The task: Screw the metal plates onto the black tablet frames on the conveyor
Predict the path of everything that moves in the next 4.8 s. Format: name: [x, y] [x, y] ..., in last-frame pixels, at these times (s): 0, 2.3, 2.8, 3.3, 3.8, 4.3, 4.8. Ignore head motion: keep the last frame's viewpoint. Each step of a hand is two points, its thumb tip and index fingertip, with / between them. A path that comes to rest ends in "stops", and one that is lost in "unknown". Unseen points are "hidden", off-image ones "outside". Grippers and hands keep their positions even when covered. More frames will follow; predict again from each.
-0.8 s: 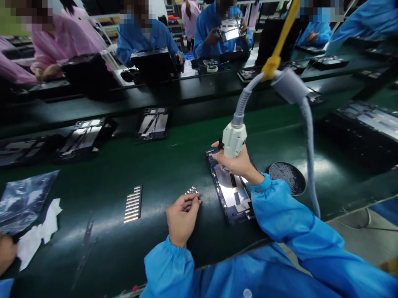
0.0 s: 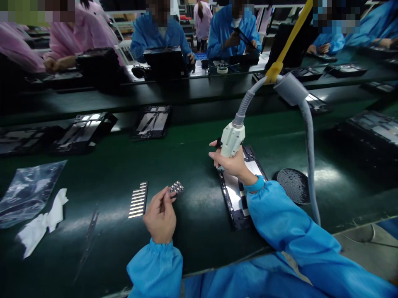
white electric screwdriver: [231, 140] [231, 148] [293, 139] [347, 156] [327, 164] [319, 164] [315, 155]
black tablet frame: [239, 190] hidden hidden [233, 186] [230, 186] [240, 188] [240, 188]
right hand: [210, 153]/[211, 147] [227, 166]/[230, 157] [276, 155]/[271, 147] [310, 157]/[312, 156] [296, 167]/[298, 159] [292, 166]/[294, 161] [294, 164]/[281, 151]

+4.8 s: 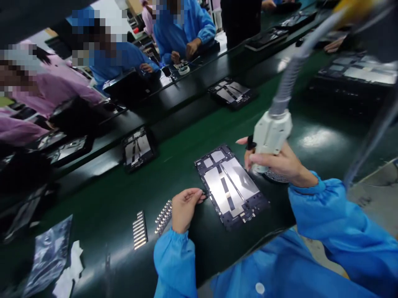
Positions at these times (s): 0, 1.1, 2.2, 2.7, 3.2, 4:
white electric screwdriver: [270, 139] [193, 156] [261, 134] [290, 138] [287, 138] [193, 150]
strip of small metal plates, double row: [164, 217] [164, 217] hidden hidden [181, 206] [171, 217]
left hand: [203, 190]/[201, 191] [204, 182]/[203, 179] unknown
right hand: [250, 157]/[241, 144] [177, 179]/[182, 169] [235, 156]/[240, 150] [264, 153]/[265, 144] [263, 152]/[263, 144] [179, 170]/[181, 163]

